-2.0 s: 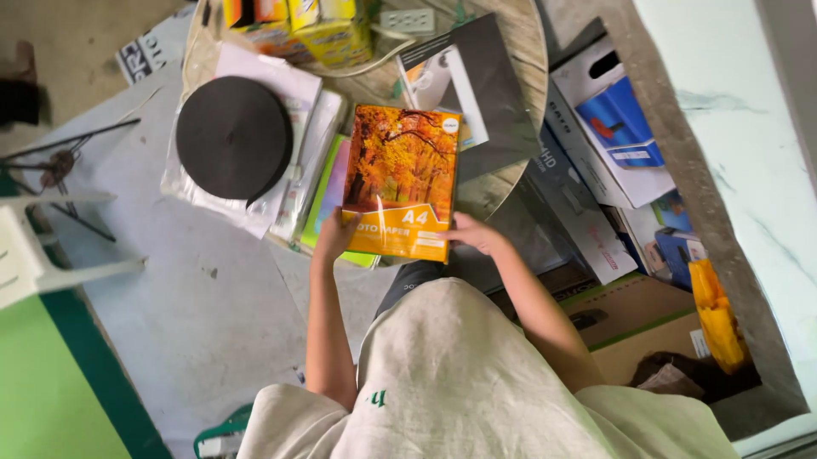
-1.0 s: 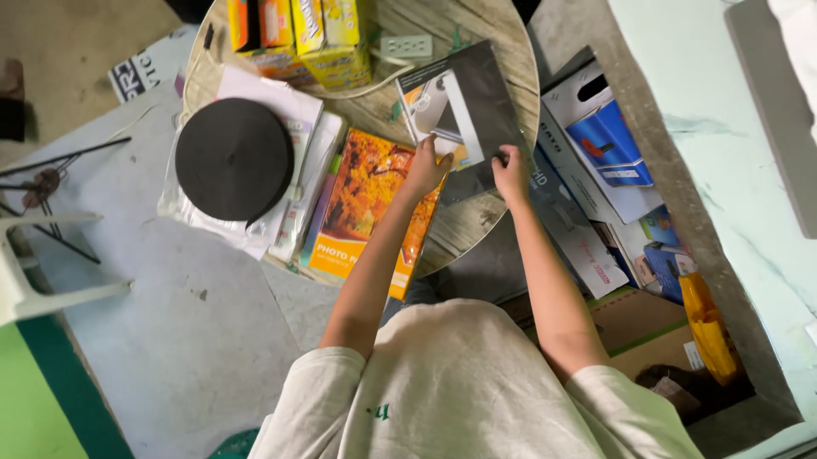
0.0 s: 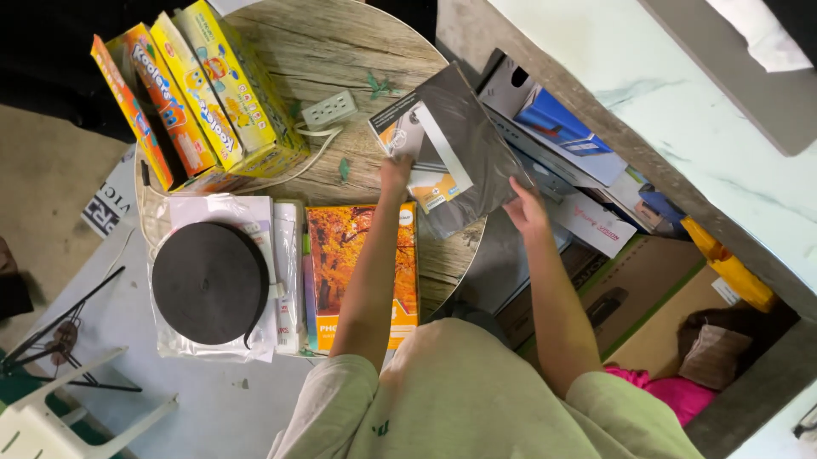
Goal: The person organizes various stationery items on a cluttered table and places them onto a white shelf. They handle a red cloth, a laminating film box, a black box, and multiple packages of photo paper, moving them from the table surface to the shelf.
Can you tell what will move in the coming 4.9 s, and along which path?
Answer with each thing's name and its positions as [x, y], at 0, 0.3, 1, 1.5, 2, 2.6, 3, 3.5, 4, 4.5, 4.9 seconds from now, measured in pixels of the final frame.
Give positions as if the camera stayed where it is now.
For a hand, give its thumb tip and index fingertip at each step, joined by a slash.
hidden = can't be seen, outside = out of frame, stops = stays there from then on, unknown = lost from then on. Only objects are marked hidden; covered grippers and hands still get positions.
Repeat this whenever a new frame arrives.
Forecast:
black plastic-wrapped sheet pack: [448, 150] [468, 165] [519, 270] outside outside outside outside outside outside outside outside
left hand: [411, 155]/[405, 162] [425, 163]/[406, 162] [435, 195]/[452, 191] [567, 258]/[593, 258] outside outside outside outside outside outside outside
right hand: [511, 179]/[516, 169] [534, 195]/[534, 193] [601, 260]/[593, 259] outside outside outside outside outside outside outside outside

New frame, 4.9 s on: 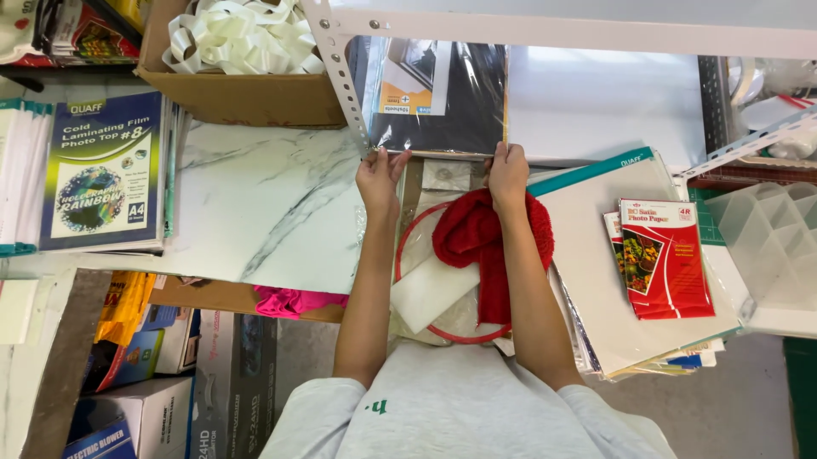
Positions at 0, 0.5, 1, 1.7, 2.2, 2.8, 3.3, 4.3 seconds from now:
black plastic-wrapped sheet pack: [439, 92] [440, 73] [437, 67] [444, 67] [440, 67] [441, 106] stops
red cloth: [485, 245] [485, 245] [485, 245] [485, 245] [485, 245] [485, 245] [501, 223] [410, 201]
white foam block: [434, 291] [434, 291] [434, 291] [434, 291] [434, 291] [434, 291] [443, 280] [485, 258]
left hand: [382, 148]/[388, 150] [385, 129]/[387, 131] [386, 135]/[380, 122] [401, 123]/[398, 106] [392, 129]/[388, 102] [408, 201]/[409, 190] [455, 254]/[448, 228] [423, 258]/[392, 227]
right hand: [501, 142]/[495, 152] [503, 116]/[505, 120] [490, 130]/[508, 114] [490, 128]/[511, 102] [485, 133]/[508, 105] [429, 213]/[432, 181] [465, 236]/[476, 202] [427, 274]/[427, 252]

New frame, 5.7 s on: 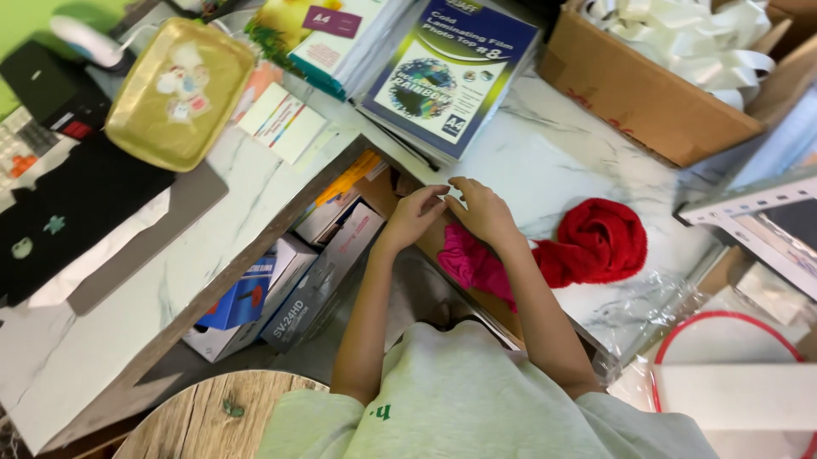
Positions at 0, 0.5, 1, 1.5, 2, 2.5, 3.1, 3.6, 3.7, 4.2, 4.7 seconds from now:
stack of blue laminating film packs: [449, 70] [449, 70] [461, 62] [457, 69] [453, 70] [442, 59] [452, 90] stops
bundle of teal chick photo paper packs: [345, 28] [345, 28] [345, 28] [345, 28] [345, 28] [345, 28] [345, 28] [361, 26] [358, 26] [369, 51] [449, 67]
left hand: [445, 206]/[446, 188] [410, 179]/[408, 167] [387, 101]/[377, 89] [404, 101]/[380, 103] [412, 123]/[392, 114] [389, 117]/[384, 118] [302, 50]/[283, 29] [295, 52]/[271, 34] [293, 55]/[267, 36] [305, 77]/[314, 99] [393, 91]/[393, 66]
right hand: [448, 199]/[451, 182] [453, 173]/[452, 154] [472, 128]/[498, 122] [475, 139]/[483, 143] [497, 134]/[501, 141] [485, 126]/[517, 112] [354, 90]/[380, 71] [359, 83]/[380, 72] [363, 74]/[382, 73] [397, 66]/[402, 63] [496, 111]/[497, 102]

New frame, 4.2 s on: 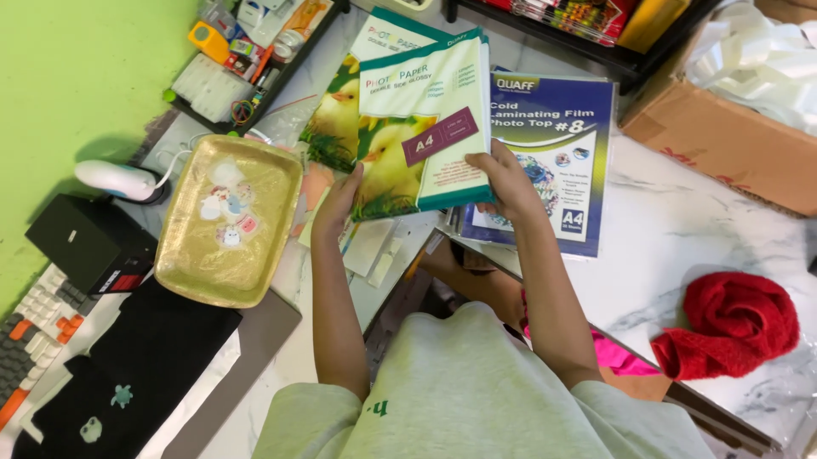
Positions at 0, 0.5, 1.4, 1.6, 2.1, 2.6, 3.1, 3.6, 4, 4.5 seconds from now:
bundle of teal chick photo paper packs: [421, 128] [520, 139] [577, 113] [567, 114] [568, 101] [702, 194] outside outside outside outside
left hand: [360, 166]/[368, 181] [465, 181]/[458, 150] [509, 143]/[497, 113] [500, 145]/[483, 114] [499, 149]/[485, 121] [588, 230]/[586, 210] outside outside outside outside
right hand: [469, 156]/[468, 147] [589, 192]/[582, 175] [625, 165]/[642, 142] [615, 167]/[637, 142] [589, 185]/[610, 178] [692, 316]/[727, 313] outside outside outside outside

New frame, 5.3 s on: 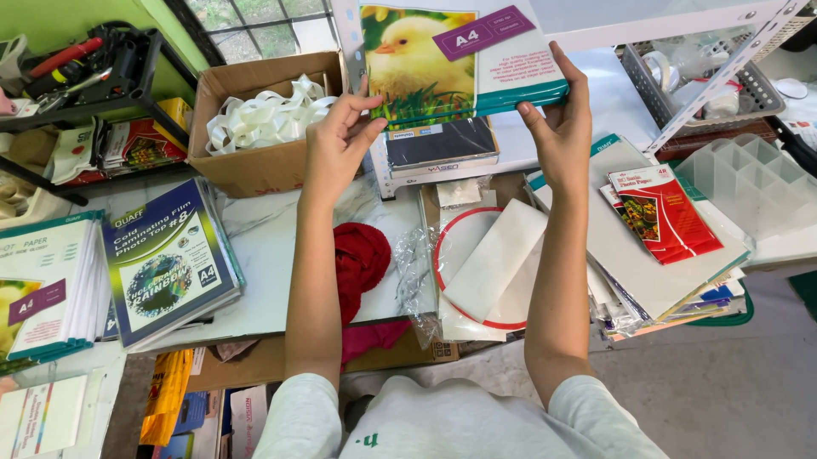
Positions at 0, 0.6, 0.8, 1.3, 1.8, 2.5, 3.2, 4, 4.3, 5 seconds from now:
bundle of teal chick photo paper packs: [457, 48] [454, 46] [451, 38] [462, 10] [448, 9] [435, 12] [415, 40] hidden hidden hidden
teal chick photo paper pack: [38, 291] [38, 291] [38, 291] [38, 291] [38, 291] [38, 291] [38, 291] [38, 291] [82, 283] [77, 304]
left hand: [384, 122]/[378, 104] [388, 123]/[372, 92] [398, 113]/[381, 78] [407, 82]/[411, 52] [394, 64]/[399, 33] [378, 40]/[388, 8] [242, 232]/[224, 207] [54, 356]/[13, 357] [33, 340]/outside [18, 362]/[35, 382]
right hand: [516, 106]/[555, 48] [497, 105]/[498, 84] [499, 86]/[499, 66] [494, 69]/[491, 42] [477, 49]/[475, 22] [462, 42]/[461, 5] [253, 238]/[232, 207] [126, 325]/[133, 323] [129, 316]/[132, 317] [104, 311]/[116, 306]

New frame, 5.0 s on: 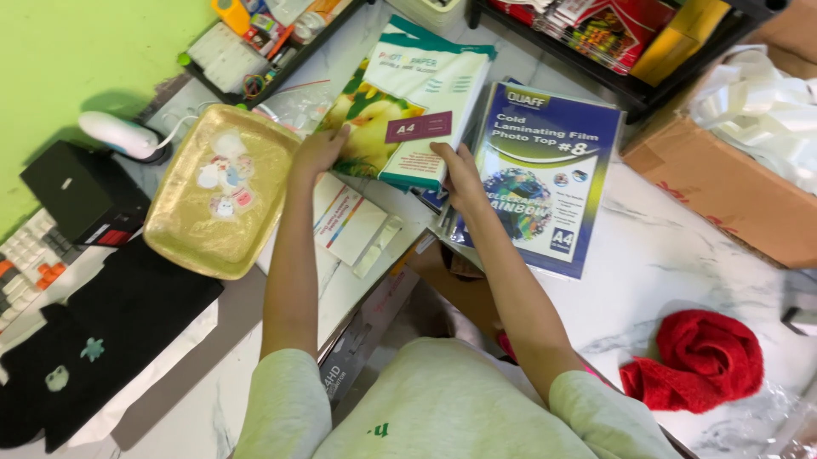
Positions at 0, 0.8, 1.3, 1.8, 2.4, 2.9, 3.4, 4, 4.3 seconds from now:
teal chick photo paper pack: [406, 112] [571, 99] [581, 160] [566, 160] [546, 179] [541, 185] [587, 261] outside outside
bundle of teal chick photo paper packs: [408, 117] [512, 121] [598, 123] [582, 129] [544, 174] [537, 184] stops
left hand: [345, 126]/[335, 144] [492, 147]/[468, 100] [510, 173]/[503, 154] [494, 177]/[489, 155] [487, 187]/[465, 198] [485, 206]/[457, 214] [486, 262]/[471, 253] outside/[696, 437] outside
right hand: [435, 146]/[437, 144] [594, 201]/[627, 162] [592, 198]/[630, 171] [586, 202]/[611, 180] [575, 222]/[582, 242] [576, 232]/[595, 225] [625, 300]/[618, 282] outside outside

